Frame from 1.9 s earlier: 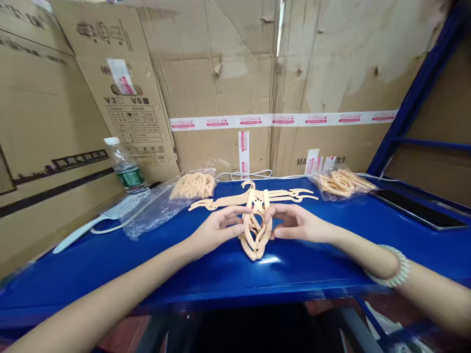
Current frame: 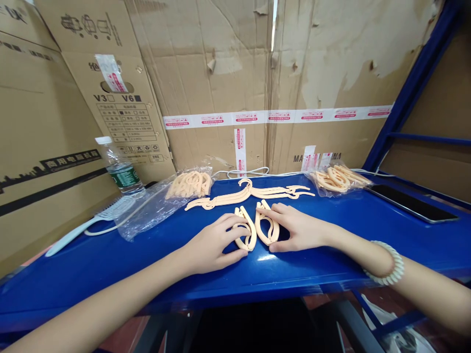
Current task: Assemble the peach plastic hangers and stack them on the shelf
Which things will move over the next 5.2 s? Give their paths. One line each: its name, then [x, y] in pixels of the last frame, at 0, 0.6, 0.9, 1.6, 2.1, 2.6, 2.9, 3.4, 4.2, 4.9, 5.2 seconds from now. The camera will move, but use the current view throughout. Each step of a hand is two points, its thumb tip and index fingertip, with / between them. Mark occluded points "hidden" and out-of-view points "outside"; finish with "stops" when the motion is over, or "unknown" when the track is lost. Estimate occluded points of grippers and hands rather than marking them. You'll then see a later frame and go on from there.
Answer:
left hand: [245, 252]/[255, 239] [242, 249]/[252, 237] [242, 249]/[251, 237] [240, 249]/[251, 240] [238, 248]/[249, 238] [223, 215]/[228, 211] [212, 210]/[217, 208] [211, 212]/[216, 212] [208, 216]/[212, 217] [211, 219]/[213, 219] [213, 217]/[217, 214]
right hand: [270, 251]/[257, 209] [267, 253]/[255, 212] [272, 254]/[256, 211] [272, 246]/[255, 227] [271, 246]/[255, 229] [273, 217]/[264, 207] [290, 197]/[283, 192] [290, 200]/[282, 195] [287, 199]/[280, 195] [284, 200]/[280, 200] [281, 201]/[284, 203]

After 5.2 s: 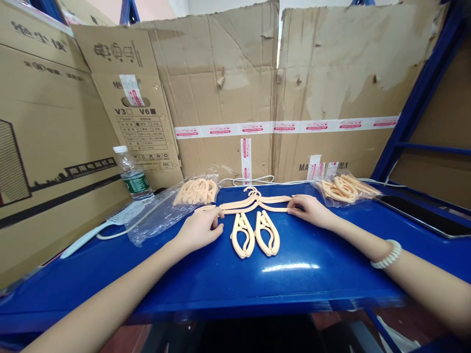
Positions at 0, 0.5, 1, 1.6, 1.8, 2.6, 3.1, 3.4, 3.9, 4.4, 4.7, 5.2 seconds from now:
peach plastic folding hanger: [256, 199] [269, 176] [256, 192] [254, 195] [253, 194] [253, 194] [252, 193] [258, 200] [258, 244] [255, 235] [254, 225] [256, 221]
left hand: [219, 225]/[222, 222] [224, 222]/[227, 213] [226, 218]/[221, 194] [226, 214]/[228, 207] [227, 214]/[229, 209] [229, 214]/[230, 209] [229, 215]/[231, 207] [231, 216]/[231, 207] [243, 226]/[244, 214] [241, 221]/[237, 210] [243, 226]/[242, 219] [243, 226]/[246, 212]
right hand: [287, 210]/[290, 212] [297, 195]/[301, 195] [290, 206]/[291, 203] [293, 201]/[289, 200] [294, 199]/[292, 198] [293, 199]/[293, 183] [290, 201]/[287, 192] [296, 195]/[290, 188] [275, 227]/[276, 227] [277, 238]/[262, 228] [278, 239]/[260, 220] [279, 238]/[262, 218]

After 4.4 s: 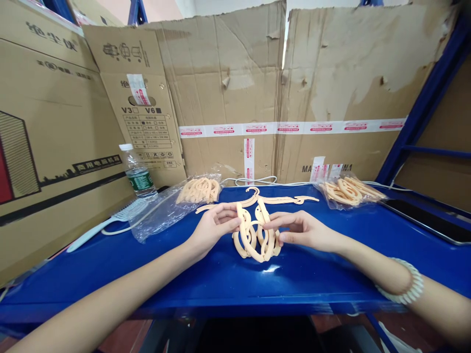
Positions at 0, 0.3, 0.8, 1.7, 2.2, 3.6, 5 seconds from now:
peach plastic folding hanger: [243, 240] [243, 240] [243, 240] [243, 240] [243, 240] [243, 240] [240, 225]
peach plastic folding hanger: [270, 238] [270, 238] [270, 238] [270, 238] [270, 238] [270, 238] [263, 230]
peach plastic folding hanger: [258, 234] [256, 224] [258, 220] [263, 218] [264, 221] [266, 223] [285, 230]
left hand: [243, 221]/[239, 210] [246, 226]/[244, 218] [245, 225]/[248, 212] [246, 235]/[253, 212] [247, 246]/[256, 206] [245, 242]/[259, 217] [251, 278]/[267, 240]
right hand: [279, 238]/[264, 228] [279, 239]/[262, 219] [281, 238]/[264, 218] [283, 235]/[265, 213] [284, 238]/[264, 212] [286, 243]/[264, 215] [294, 258]/[282, 228]

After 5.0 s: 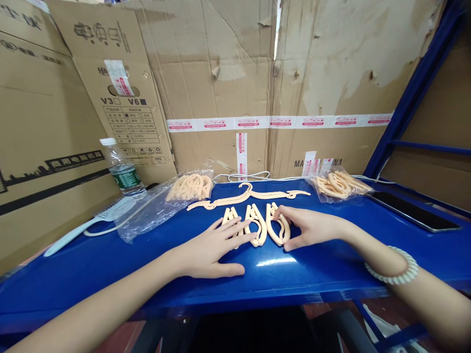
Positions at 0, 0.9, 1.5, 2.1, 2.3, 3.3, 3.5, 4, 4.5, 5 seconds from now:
peach plastic folding hanger: [249, 193] [249, 193] [249, 193] [249, 193] [249, 193] [249, 193] [249, 193] [252, 192] [255, 193] [260, 174]

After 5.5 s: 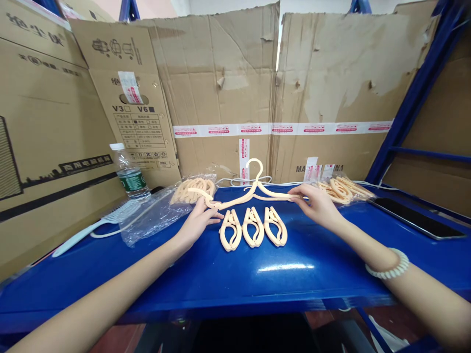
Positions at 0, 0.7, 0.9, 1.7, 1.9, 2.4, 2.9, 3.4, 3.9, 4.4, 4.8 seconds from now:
peach plastic folding hanger: [256, 184] [250, 197] [250, 197] [249, 196] [250, 196] [253, 203] [252, 237] [252, 238] [255, 228] stops
left hand: [220, 207]/[218, 200] [225, 212]/[228, 204] [225, 212]/[228, 204] [225, 211]/[228, 203] [225, 212]/[228, 203] [228, 213]/[226, 201] [237, 219]/[235, 212] [242, 224]/[238, 218] [243, 230]/[244, 221] [245, 238]/[254, 221] [246, 239]/[253, 219]
right hand: [293, 196]/[290, 197] [290, 200]/[283, 200] [295, 200]/[287, 199] [288, 204]/[285, 188] [287, 204]/[284, 190] [290, 200]/[284, 193] [275, 217]/[281, 214] [276, 243]/[257, 229] [276, 243]/[256, 220] [278, 246]/[257, 219] [278, 244]/[261, 224]

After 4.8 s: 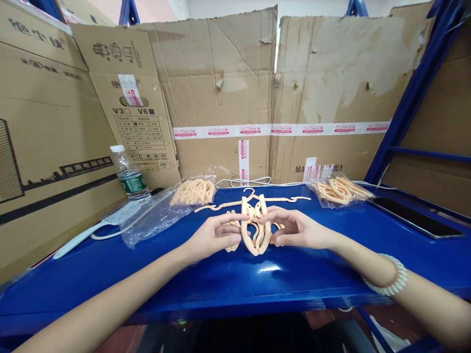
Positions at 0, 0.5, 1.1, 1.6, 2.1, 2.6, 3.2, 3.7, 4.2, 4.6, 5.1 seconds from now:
peach plastic folding hanger: [231, 232] [231, 232] [231, 232] [231, 232] [231, 232] [231, 226] [228, 222] [228, 226] stops
peach plastic folding hanger: [277, 229] [277, 229] [277, 229] [277, 229] [277, 229] [274, 228] [268, 223] stops
peach plastic folding hanger: [255, 227] [256, 229] [294, 210] [297, 226] [297, 227] [295, 220] [290, 216] [291, 222] stops
left hand: [246, 239]/[252, 220] [245, 243]/[254, 221] [237, 230]/[241, 207] [236, 229]/[239, 209] [242, 245]/[252, 228] [252, 275]/[262, 238] [247, 265]/[257, 231] [237, 229]/[243, 214] [218, 216]/[219, 218] [213, 217]/[214, 219] [211, 217]/[212, 220]
right hand: [277, 244]/[260, 225] [278, 249]/[256, 225] [288, 204]/[285, 204] [297, 231]/[294, 224] [297, 237]/[291, 223] [274, 253]/[263, 217] [263, 246]/[255, 215] [284, 194]/[278, 190] [293, 200]/[283, 194] [290, 202]/[283, 200] [289, 202]/[283, 199]

